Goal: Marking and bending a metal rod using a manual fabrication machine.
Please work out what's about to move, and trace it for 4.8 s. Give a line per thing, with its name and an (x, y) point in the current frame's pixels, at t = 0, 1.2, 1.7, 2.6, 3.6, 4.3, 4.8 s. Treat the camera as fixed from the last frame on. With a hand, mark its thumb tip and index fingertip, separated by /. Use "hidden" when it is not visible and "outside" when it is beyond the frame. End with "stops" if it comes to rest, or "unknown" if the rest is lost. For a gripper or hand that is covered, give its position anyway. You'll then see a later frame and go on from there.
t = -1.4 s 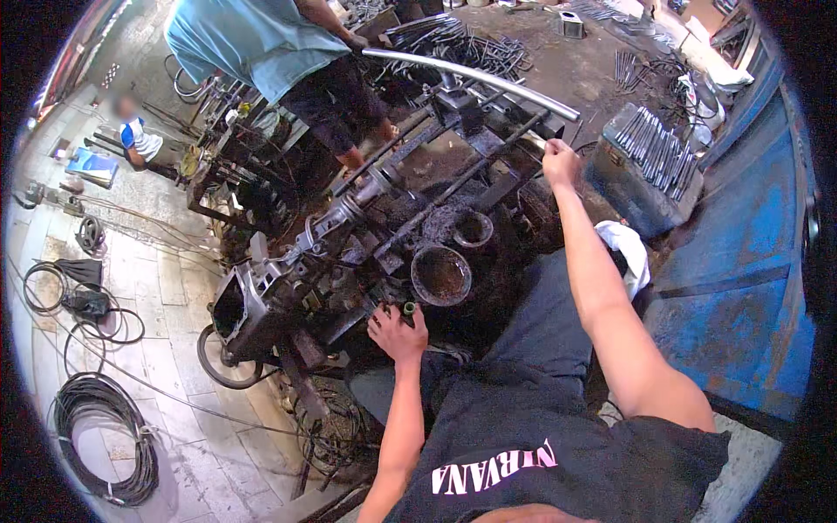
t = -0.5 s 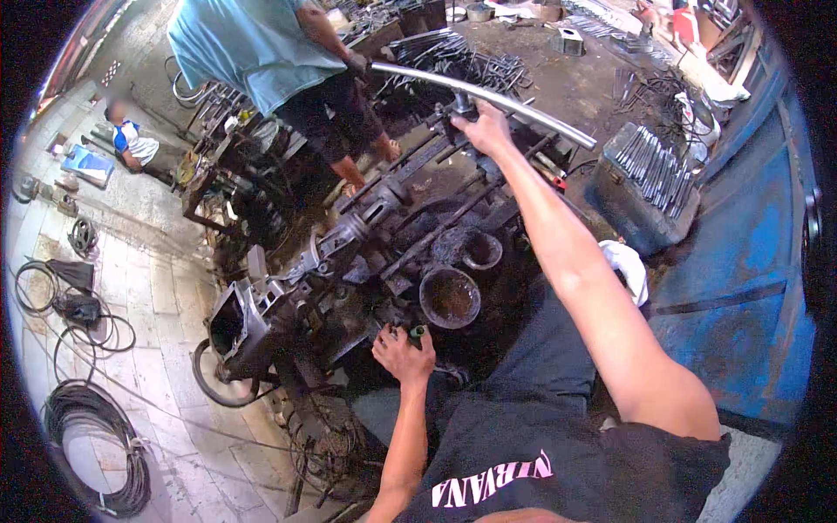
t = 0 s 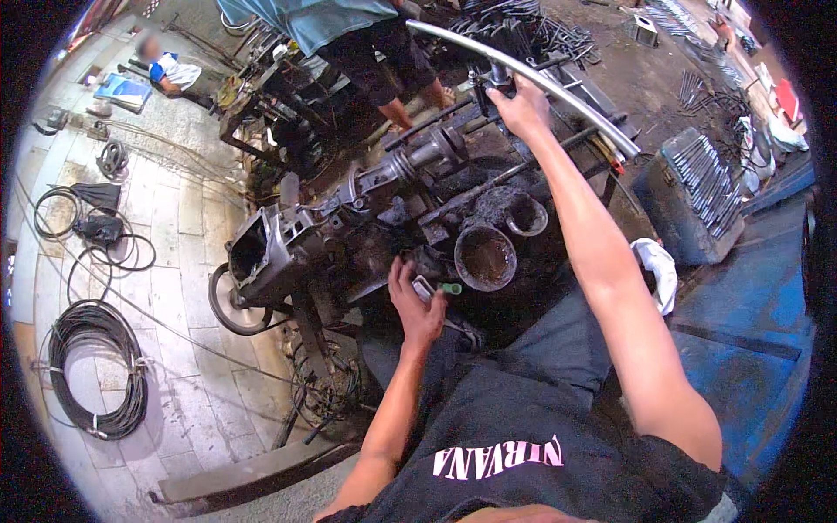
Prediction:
long silver metal bar: (530, 73) (530, 73) (530, 73) (530, 73) (495, 75) (526, 67) (522, 63)
left hand: (437, 290)/(412, 264) (386, 136)/(385, 155) (384, 137)/(382, 156) (385, 136)/(383, 155) (405, 133)/(401, 154) (397, 131)/(394, 145) (401, 130)/(394, 146)
right hand: (491, 89)/(507, 73) (470, 82)/(481, 76) (469, 84)/(482, 75) (466, 83)/(473, 73) (527, 102)/(535, 81) (525, 79)/(532, 67) (514, 82)/(535, 79)

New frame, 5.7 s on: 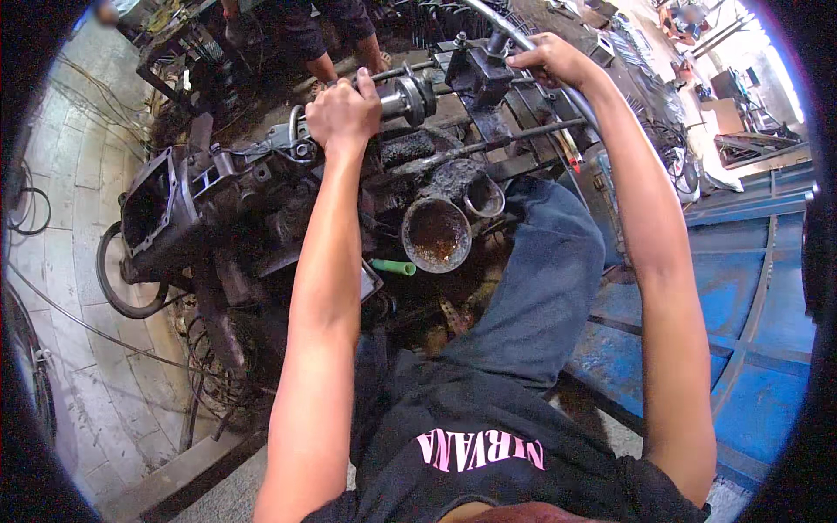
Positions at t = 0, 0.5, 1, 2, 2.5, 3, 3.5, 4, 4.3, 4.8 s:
long silver metal bar: (530, 46) (527, 44) (523, 44) (569, 95) (553, 93) (560, 93) (523, 52) (506, 41) (506, 44) (499, 45)
left hand: (362, 72)/(348, 94) (362, 72)/(348, 92) (358, 71)/(344, 93) (362, 68)/(347, 88) (357, 73)/(340, 92) (363, 70)/(345, 88) (357, 72)/(341, 90) (357, 76)/(343, 91) (362, 78)/(345, 96) (390, 236)/(389, 202)
right hand: (504, 59)/(520, 60) (502, 58)/(510, 60) (501, 59)/(510, 60) (496, 56)/(509, 62) (487, 59)/(502, 64) (492, 56)/(507, 66) (492, 58)/(505, 66) (501, 66)/(510, 59) (500, 66)/(503, 59) (493, 66)/(496, 55)

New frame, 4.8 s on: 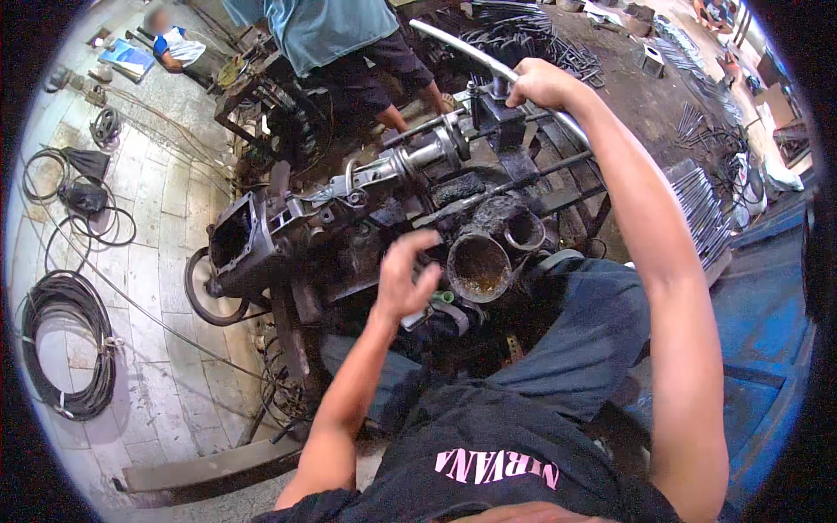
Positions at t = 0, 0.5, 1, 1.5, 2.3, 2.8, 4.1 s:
long silver metal bar: (521, 81) (518, 82) (517, 80) (515, 79) (510, 81) (511, 82) (503, 82)
left hand: (434, 269)/(432, 240) (457, 299)/(444, 291) (451, 290)/(440, 288) stops

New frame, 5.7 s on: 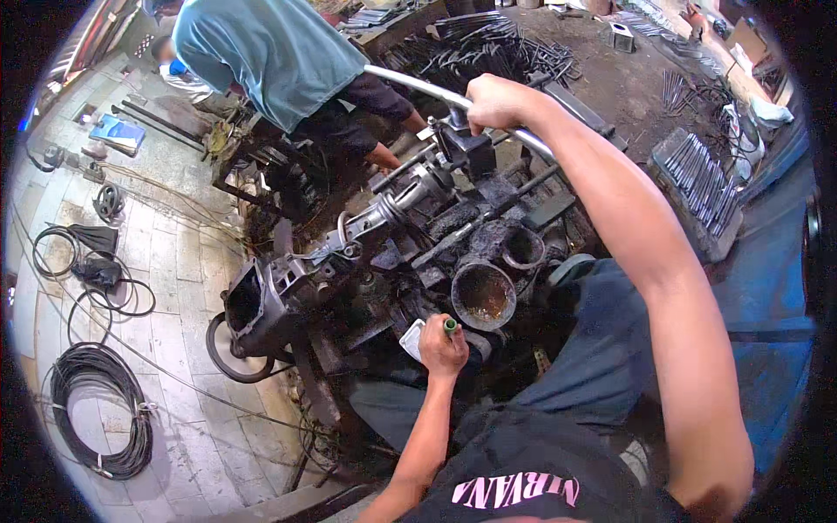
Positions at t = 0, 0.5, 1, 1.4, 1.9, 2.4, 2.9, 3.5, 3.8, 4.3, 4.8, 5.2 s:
long silver metal bar: (471, 106) (467, 106) (462, 107) (466, 108) (465, 106) (459, 109) (455, 109) (457, 109) (454, 109) (455, 109) (476, 104) (476, 104)
green tube lever handle: (451, 326) (449, 327) (449, 327) (451, 328) (449, 326) (448, 327) (448, 330) (467, 344) (472, 346) (480, 348) (465, 341) (465, 341)
thin dark metal rod: hidden hidden hidden hidden hidden hidden hidden hidden hidden hidden (629, 217) (597, 175)
left hand: (457, 322)/(450, 323) (457, 322)/(450, 323) (456, 323)/(450, 323) (458, 324)/(450, 323) (459, 321)/(450, 321) (457, 324)/(450, 325) (456, 328)/(448, 323) (473, 341)/(457, 332) (472, 353)/(468, 337) (472, 352)/(466, 333) (425, 326)/(419, 317) (429, 323)/(422, 314)
right hand: (476, 131)/(475, 119) (473, 131)/(473, 117) (472, 133)/(471, 119) (473, 133)/(472, 118) (471, 131)/(471, 117) (468, 132)/(468, 122) (467, 132)/(467, 123) (465, 132)/(468, 122) (465, 133)/(465, 123) (460, 131)/(465, 121) (642, 173)/(644, 177) (613, 197)/(620, 194)

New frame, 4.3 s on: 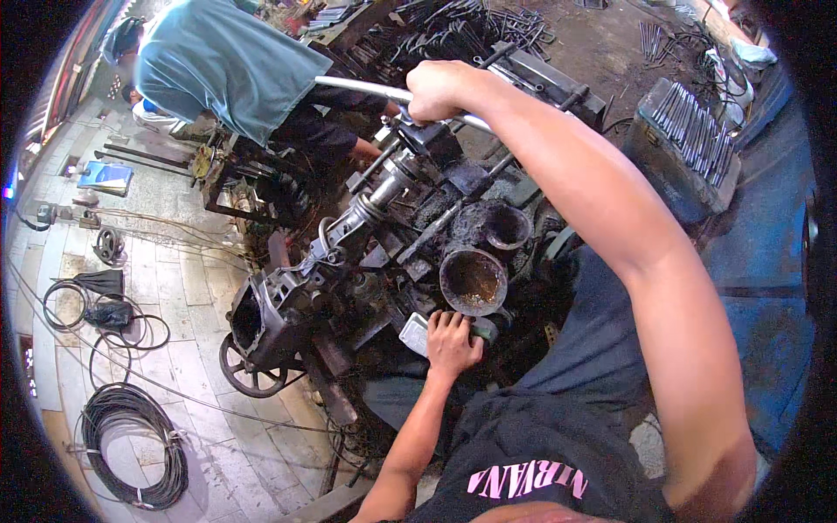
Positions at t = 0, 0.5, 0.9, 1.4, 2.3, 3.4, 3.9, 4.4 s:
long silver metal bar: (412, 97) (432, 88) stops
green tube lever handle: (480, 333) (463, 327) stops
thin dark metal rod: hidden (617, 180) (579, 140) (601, 193) (222, 317) (235, 300) (226, 303) (233, 293)
left hand: (474, 337)/(465, 319) (423, 318)/(415, 309) (426, 314)/(419, 306) (427, 312)/(417, 304) (229, 336)/(230, 344) (240, 357)/(227, 365) stops
right hand: (420, 118)/(426, 107) (625, 132)/(629, 136) (599, 160)/(607, 156) (663, 222)/(675, 236) (209, 280)/(207, 275) (213, 267)/(211, 269) (213, 265)/(202, 263) (241, 258)/(219, 244)

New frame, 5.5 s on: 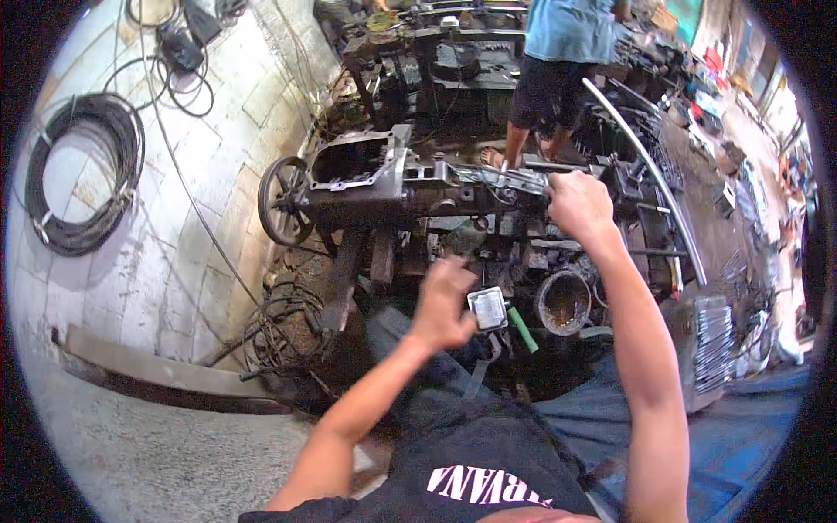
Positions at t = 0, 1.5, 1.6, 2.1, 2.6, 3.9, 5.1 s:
long silver metal bar: (657, 174) (657, 174) (657, 174) (654, 181) (655, 183) (666, 189) (666, 189)
green tube lever handle: (522, 329) (518, 304) (517, 304) (513, 303) (513, 305) (509, 308) (516, 306)
thin dark metal rod: (504, 177) (494, 221) stops
small wooden-handled brush: (676, 273) hidden hidden hidden hidden (671, 288) (608, 208)
left hand: (470, 312)/(472, 274) (516, 308)/(502, 295) (515, 312)/(501, 295) (506, 309)/(496, 294) stops
right hand: (561, 196)/(560, 190) (462, 379)/(461, 365) (501, 353)/(511, 342) (649, 178)/(654, 193) (648, 175)/(649, 189) (672, 290)/(671, 293) (605, 233)/(606, 220)

